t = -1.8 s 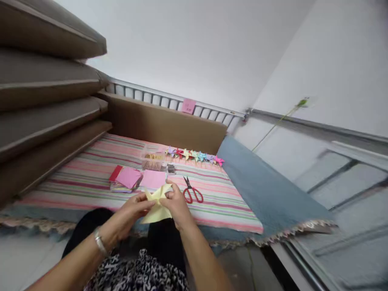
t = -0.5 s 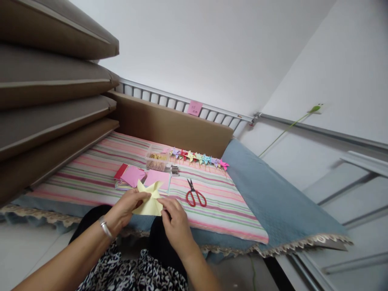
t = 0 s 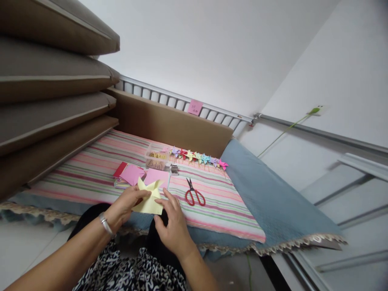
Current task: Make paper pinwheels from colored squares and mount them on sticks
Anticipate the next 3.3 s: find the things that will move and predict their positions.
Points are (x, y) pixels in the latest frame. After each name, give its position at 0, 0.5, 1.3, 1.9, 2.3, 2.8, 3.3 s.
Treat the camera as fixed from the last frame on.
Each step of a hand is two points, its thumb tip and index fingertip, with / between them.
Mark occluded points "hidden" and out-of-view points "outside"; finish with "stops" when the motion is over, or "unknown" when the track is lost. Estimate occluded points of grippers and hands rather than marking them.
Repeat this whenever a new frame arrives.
left hand: (154, 195)/(152, 193) (154, 196)/(152, 195) (160, 201)/(159, 200) (160, 202)/(160, 199) (159, 203)/(159, 202) (157, 200)/(156, 198) (155, 197)/(153, 197)
right hand: (159, 217)/(154, 202) (161, 210)/(155, 203) (158, 206)/(156, 206) (159, 205)/(157, 206) (158, 205)/(157, 205) (160, 202)/(157, 201) (155, 200)/(154, 199)

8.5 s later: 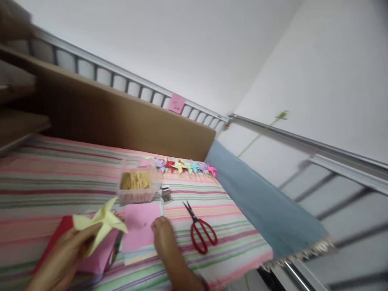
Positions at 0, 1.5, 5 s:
yellow paper pinwheel: (103, 221) (113, 219) (120, 214)
left hand: (108, 221)/(105, 222) (122, 215)/(122, 212) unknown
right hand: (156, 227)/(151, 230) (125, 218)/(120, 223) (112, 228)/(120, 219)

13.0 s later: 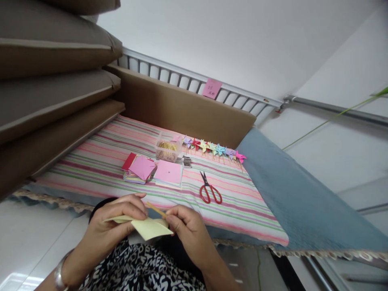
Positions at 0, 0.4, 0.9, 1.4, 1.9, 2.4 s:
left hand: (142, 219)/(146, 223) (135, 216)/(140, 218) (136, 216)/(140, 220) (137, 215)/(141, 218) (137, 217)/(139, 220) (138, 217)/(138, 220)
right hand: (166, 215)/(165, 225) (165, 218)/(162, 224) (163, 220)/(158, 226) (163, 220)/(159, 225) (164, 219)/(159, 222) (163, 219)/(158, 221)

